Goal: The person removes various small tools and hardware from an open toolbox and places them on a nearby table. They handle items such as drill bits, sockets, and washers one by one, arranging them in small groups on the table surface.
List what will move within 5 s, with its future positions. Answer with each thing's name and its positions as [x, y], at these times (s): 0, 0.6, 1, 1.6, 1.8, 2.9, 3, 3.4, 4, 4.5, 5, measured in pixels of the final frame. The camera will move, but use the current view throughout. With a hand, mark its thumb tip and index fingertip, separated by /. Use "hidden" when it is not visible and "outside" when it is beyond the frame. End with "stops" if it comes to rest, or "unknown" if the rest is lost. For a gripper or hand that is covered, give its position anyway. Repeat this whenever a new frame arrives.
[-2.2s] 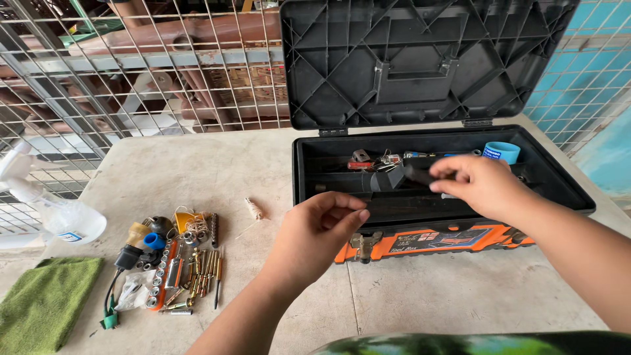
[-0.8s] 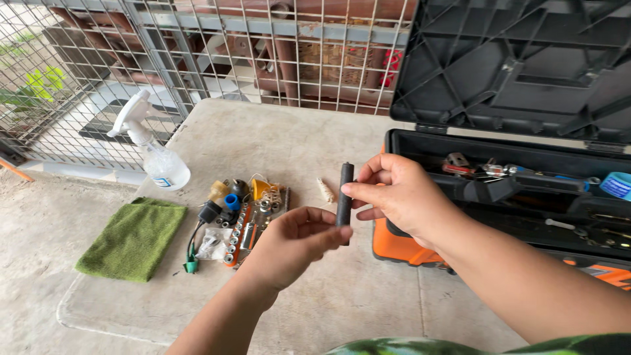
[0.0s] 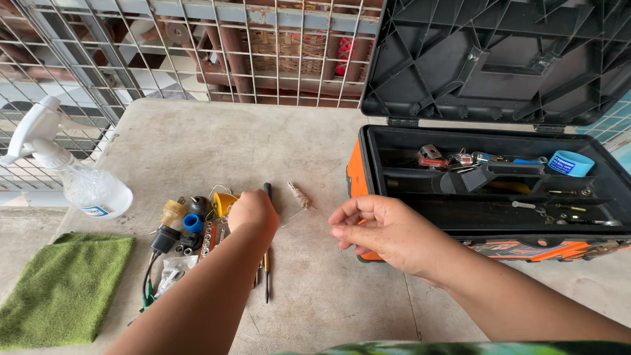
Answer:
thin black and metal tool: [592, 222] [592, 222] hidden hidden hidden hidden hidden hidden hidden [581, 207] [417, 245]
left hand: [266, 214]/[262, 210] [323, 222]/[310, 217] [439, 239]/[427, 235] [544, 231]/[525, 227] [542, 231]/[523, 228] [557, 195]/[550, 206] [543, 187]/[556, 203] [526, 189]/[548, 203] [523, 187]/[545, 200] [551, 195]/[551, 208] [403, 218]/[405, 226]
right hand: [334, 231]/[334, 229] [367, 230]/[356, 226] [492, 220]/[479, 213] [587, 210]/[581, 200] [570, 200]/[567, 193] [576, 195]/[562, 196] [571, 207]/[554, 207] [594, 201]/[585, 189] [604, 221]/[598, 215] [583, 208]/[563, 205] [424, 246]/[413, 251]

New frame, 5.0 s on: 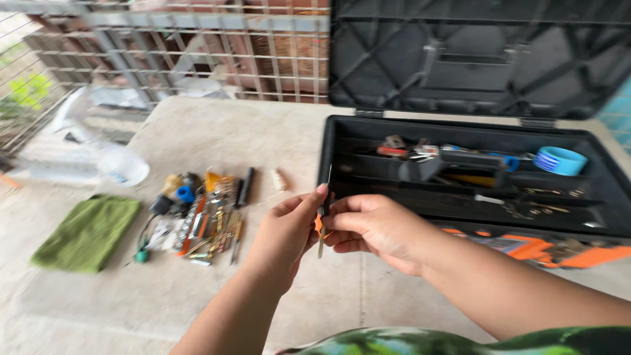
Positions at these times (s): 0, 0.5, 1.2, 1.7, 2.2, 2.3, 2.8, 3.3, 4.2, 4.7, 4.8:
thin black and metal tool: [323, 215] [258, 228] [248, 239] stops
left hand: [317, 191]/[326, 201] [224, 251]/[229, 231] [189, 241]/[195, 231] [202, 234]/[206, 221] [292, 197]/[292, 193] [324, 199]/[322, 194] [451, 206]/[441, 199] [467, 204]/[457, 195] [425, 177]/[494, 190] [419, 175]/[485, 195] [422, 175]/[488, 195]
right hand: [331, 217]/[325, 222] [258, 232]/[260, 235] [247, 239]/[252, 241] [243, 226]/[246, 232] [359, 206]/[357, 207] [422, 203]/[418, 201] [526, 213]/[523, 206] [522, 212]/[523, 204] [498, 205]/[486, 197] [534, 205]/[531, 198] [532, 215]/[529, 208]

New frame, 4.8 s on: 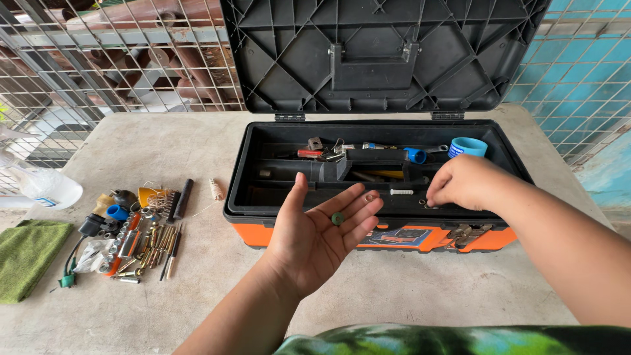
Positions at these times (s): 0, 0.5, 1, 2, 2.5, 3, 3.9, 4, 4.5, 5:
thin ring washer: [370, 197] [362, 198] [361, 191] [360, 178] [358, 179] [357, 184] [371, 186] [372, 185] [367, 185] [366, 185]
greenish flat washer: [337, 218] [330, 220] [341, 218] [331, 206] [330, 207] [329, 211] [342, 211] stops
brownish flat washer: hidden hidden [348, 223] [332, 217] [331, 219] [330, 222] [343, 223] stops
grey flat washer: hidden hidden hidden hidden hidden [401, 181] [334, 219] stops
left hand: [296, 173]/[364, 188] [293, 174]/[359, 188] [295, 176]/[365, 188] [259, 168]/[353, 169] [261, 168]/[352, 169] [265, 171]/[352, 174] [280, 168]/[366, 175] [281, 169]/[366, 176] [278, 169]/[362, 174] [278, 172]/[360, 178]
right hand: [432, 203]/[431, 197] [429, 211]/[427, 208] [358, 222]/[359, 222] [422, 215]/[419, 210] [421, 214]/[417, 210] [403, 190]/[410, 188] [448, 198]/[448, 194] [441, 201]/[442, 195] [423, 200]/[424, 201] [375, 178]/[367, 170]

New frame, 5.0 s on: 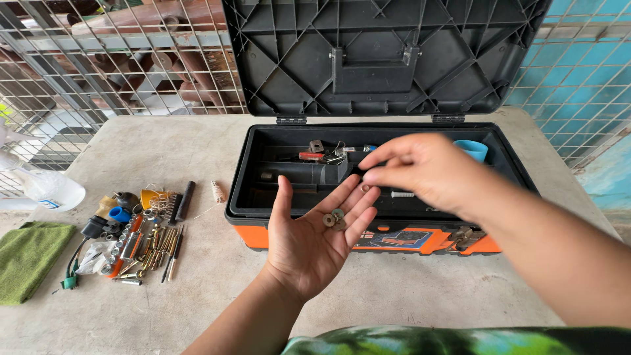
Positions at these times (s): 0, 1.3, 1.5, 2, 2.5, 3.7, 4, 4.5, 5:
thin ring washer: [365, 187] [356, 184] [356, 184] [357, 186] [366, 187] [371, 183] [368, 179] [370, 178] [373, 176]
greenish flat washer: [337, 214] [329, 210] [329, 211] [329, 212] [337, 213] [341, 209] [339, 205] [349, 201] [344, 202]
brownish flat washer: [339, 224] [330, 222] [330, 222] [331, 222] [340, 223] [343, 220] [341, 216] [350, 212] [345, 212]
grey flat washer: [329, 220] [319, 217] [320, 218] [320, 218] [328, 218] [332, 214] [329, 210] [340, 205] [335, 207]
small brass washer: hidden hidden hidden [404, 188] [347, 210] [352, 207] [349, 203] [360, 198] [354, 199]
thin metal screw: hidden hidden hidden hidden hidden hidden hidden [362, 189] [343, 206]
left hand: [277, 174]/[359, 180] [264, 172]/[349, 173] unknown
right hand: [374, 180]/[366, 172] [429, 210]/[432, 209] [430, 210]/[433, 209] [406, 191]/[407, 193] [415, 147]/[413, 143] [462, 208]/[460, 207] [457, 206]/[457, 207] [375, 185]/[370, 181] [465, 172]/[464, 169]

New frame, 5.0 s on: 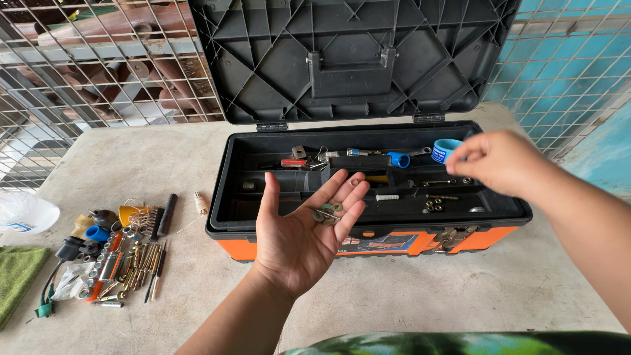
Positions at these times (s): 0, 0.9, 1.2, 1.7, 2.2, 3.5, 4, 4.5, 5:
thin ring washer: [355, 181] [346, 183] [343, 181] [328, 184] [312, 186] [108, 260] [99, 257] [108, 247] [116, 243]
greenish flat washer: [327, 209] [317, 212] [313, 211] hidden hidden hidden hidden hidden hidden
brownish flat washer: [329, 220] [319, 223] [315, 222] [293, 229] [269, 237] outside outside outside [6, 289]
grey flat washer: [318, 215] [309, 218] [305, 217] [282, 225] [258, 233] hidden hidden hidden hidden
small brass washer: [337, 206] [327, 210] [323, 209] [299, 215] [275, 222] outside outside outside [12, 274]
thin metal screw: [326, 214] [316, 217] [313, 216] [290, 223] [266, 230] outside outside outside outside
bunch of brass bolts: [439, 183] [440, 174] [431, 177] [429, 182] [425, 181] [155, 242] [161, 244] [171, 245] [159, 248]
left hand: [262, 172]/[347, 172] [251, 178]/[337, 174] [246, 178]/[332, 174] unknown
right hand: [447, 171]/[446, 169] [453, 187]/[454, 181] [443, 179]/[437, 173] [442, 181]/[437, 180] [442, 180]/[440, 179] [165, 246]/[167, 246] [167, 249]/[174, 250] [176, 251]/[188, 245] [169, 256]/[177, 250]

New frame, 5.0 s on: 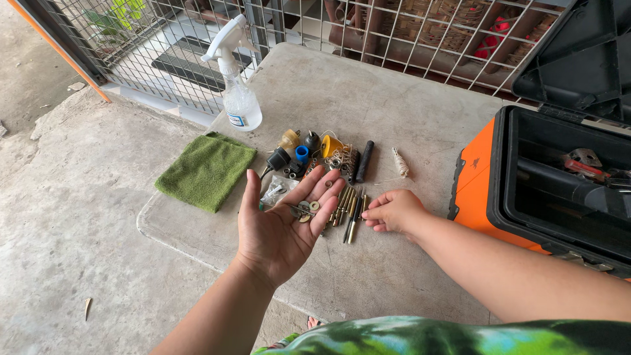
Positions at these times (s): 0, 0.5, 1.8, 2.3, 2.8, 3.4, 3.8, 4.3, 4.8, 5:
thin ring washer: [329, 184] [342, 184] [380, 200] stops
brownish flat washer: [305, 217] [317, 214] [305, 214] [322, 214] [321, 216] [315, 216] [318, 217] [323, 218] [318, 222] [311, 224]
grey flat washer: hidden hidden hidden hidden [314, 208] [306, 209] [310, 210] [315, 211] [309, 218] [302, 219]
small brass washer: [314, 205] [327, 204] [316, 205] [333, 205] [359, 206] [378, 206] stops
thin metal screw: [298, 208] [310, 206] hidden hidden hidden hidden hidden hidden hidden hidden
left hand: [246, 167]/[325, 168] [261, 161]/[338, 170] [252, 163]/[326, 169] [267, 158]/[341, 173] [268, 160]/[344, 173] [261, 161]/[335, 169] [264, 161]/[338, 172] [268, 160]/[345, 174] [265, 163]/[342, 176] [262, 167]/[336, 177]
right hand: [365, 214]/[370, 211] [377, 166]/[378, 165] [384, 190]/[384, 188] [339, 211]/[336, 197] [352, 182]/[348, 181] [379, 205]/[386, 204] [359, 173]/[358, 170] [330, 215]/[326, 203] [349, 180]/[347, 178] [378, 175]/[384, 177]

